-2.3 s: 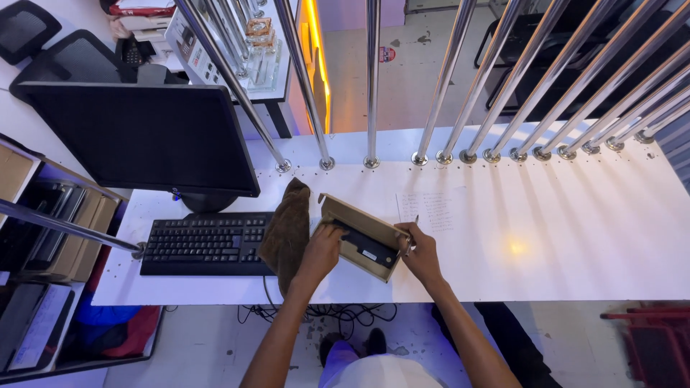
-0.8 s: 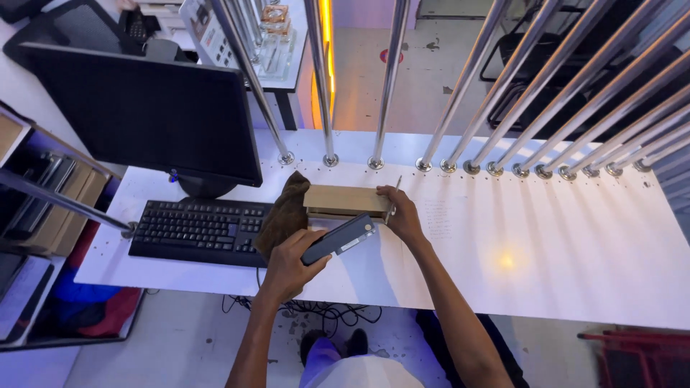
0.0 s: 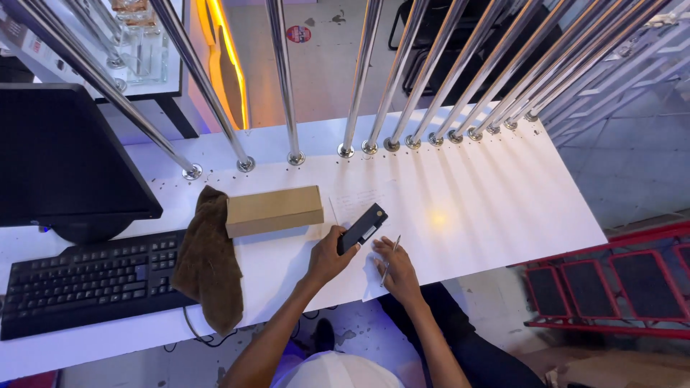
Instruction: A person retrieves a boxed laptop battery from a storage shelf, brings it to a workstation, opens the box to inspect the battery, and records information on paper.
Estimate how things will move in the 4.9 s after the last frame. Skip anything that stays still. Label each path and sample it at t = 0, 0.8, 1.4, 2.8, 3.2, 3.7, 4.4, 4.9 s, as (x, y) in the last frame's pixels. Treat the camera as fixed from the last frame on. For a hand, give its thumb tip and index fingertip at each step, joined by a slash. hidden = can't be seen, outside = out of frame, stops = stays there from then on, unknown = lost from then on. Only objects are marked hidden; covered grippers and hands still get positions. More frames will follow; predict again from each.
black laptop battery: (361, 228) (350, 194) stops
slim pen: (390, 261) (412, 252) (398, 245) (391, 240) (384, 239) (372, 245) (375, 243) (381, 242)
left hand: (357, 246)/(346, 234) (355, 193)/(357, 192) (356, 196)/(356, 194) (363, 195)/(365, 189) stops
right hand: (375, 261)/(373, 252) (408, 242)/(397, 233) (392, 229)/(380, 225) (381, 233)/(373, 234) (370, 237)/(369, 236) (362, 243)/(361, 240) (365, 242)/(364, 240) (370, 240)/(368, 238)

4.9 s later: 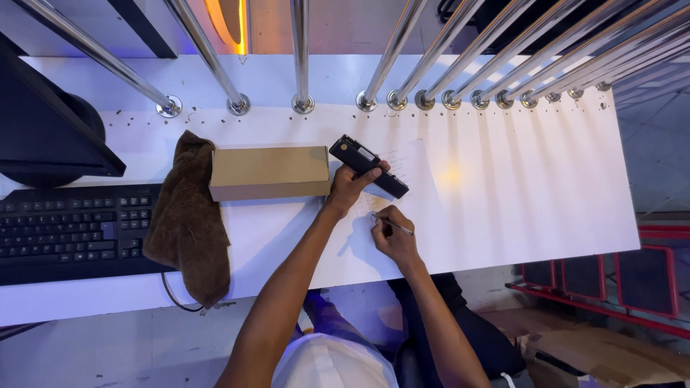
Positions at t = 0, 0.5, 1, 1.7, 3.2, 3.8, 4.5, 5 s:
slim pen: (392, 223) (393, 223) (394, 219) (396, 219) (419, 215) stops
right hand: (379, 218)/(378, 217) (381, 219)/(380, 216) (384, 216)/(383, 214) (386, 216)/(383, 214) (403, 210)/(400, 208) (411, 202)/(421, 184) stops

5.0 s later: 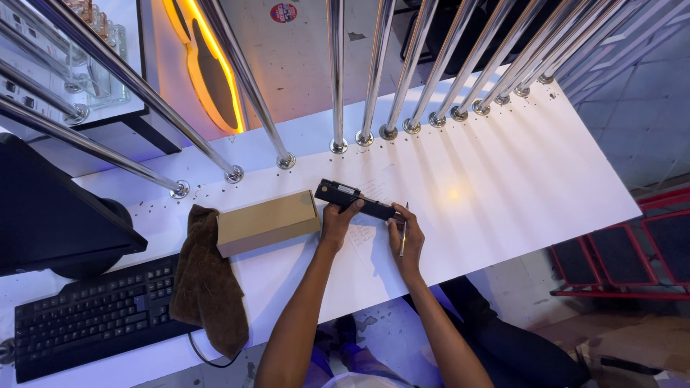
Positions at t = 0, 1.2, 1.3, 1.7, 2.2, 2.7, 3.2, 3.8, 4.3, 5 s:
slim pen: (404, 230) (400, 227) (401, 227) (403, 227) (404, 225) (405, 224) (406, 223) (407, 221) (417, 220) (415, 218)
right hand: (391, 219)/(396, 207) (387, 229)/(386, 227) (387, 229)/(387, 226) (390, 226)/(389, 224) (392, 225)/(390, 223) (394, 225)/(393, 223) (395, 226)/(394, 223) (397, 223)/(396, 222) (404, 219)/(404, 217) (402, 221)/(401, 219)

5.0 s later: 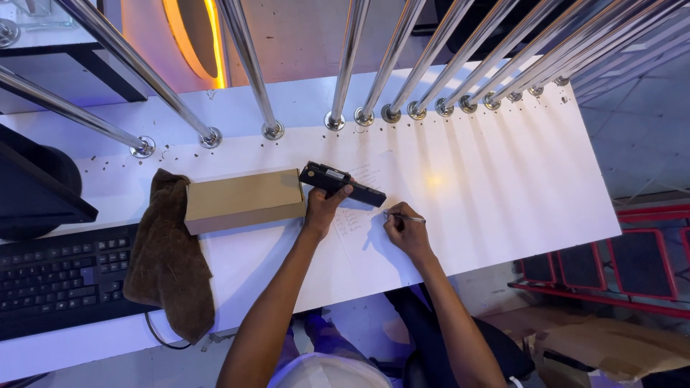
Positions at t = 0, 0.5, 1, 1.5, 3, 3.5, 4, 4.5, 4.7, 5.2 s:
brown cardboard box: (245, 200) (245, 200) (245, 200) (245, 200) (245, 200) (257, 207) (282, 243) (282, 260) (283, 252) (285, 250)
black laptop battery: (343, 184) (342, 186) (342, 184) (342, 187) (344, 255) (338, 262) (299, 250) (295, 249) hidden hidden
slim pen: (404, 217) (405, 215) (409, 214) (409, 215) (397, 275) (389, 286) (321, 275) (330, 267) (354, 220) (338, 225)
left hand: (353, 184)/(351, 176) (353, 184)/(351, 176) (352, 184)/(350, 177) (352, 185)/(351, 178) (275, 271)/(267, 245) (205, 222)/(201, 212) (246, 276)/(235, 274) (250, 295)/(237, 290) (261, 300)/(240, 291) (276, 307)/(264, 295)
right hand: (390, 219)/(389, 216) (391, 217)/(390, 215) (394, 214)/(393, 213) (395, 214)/(395, 213) (373, 268)/(368, 260) (370, 271)/(358, 269) (301, 267)/(305, 256) (312, 254)/(317, 250) (333, 221)/(343, 201) (342, 233)/(322, 214)

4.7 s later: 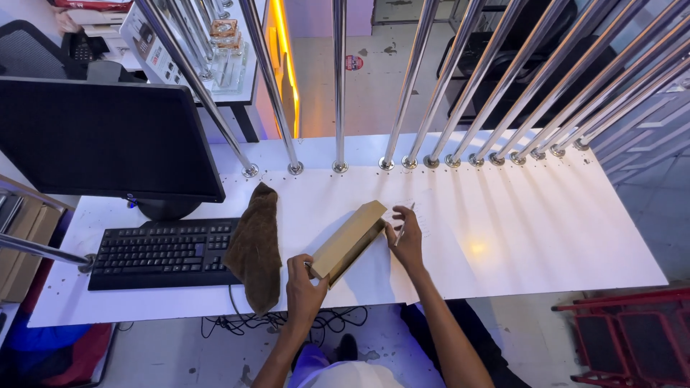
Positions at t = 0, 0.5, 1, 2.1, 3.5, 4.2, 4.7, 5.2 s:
brown cardboard box: (347, 242) (346, 248) (339, 248) (334, 225) (333, 227) (336, 230) (342, 243) (288, 262)
slim pen: (404, 224) (390, 232) (388, 236) (384, 213) (391, 207) (390, 235) (404, 254) (365, 273)
left hand: (327, 276)/(314, 262) (333, 295)/(327, 279) (311, 286)/(307, 268) (294, 222)/(293, 213) (293, 224)/(298, 210) (301, 238)/(295, 226) (318, 239)/(277, 233) (276, 269)/(251, 247)
right hand: (387, 223)/(396, 209) (393, 241)/(378, 221) (378, 243)/(375, 225) (378, 226)/(375, 211) (377, 219)/(378, 212) (372, 236)/(380, 229) (379, 251)/(390, 246) (340, 275)/(353, 272)

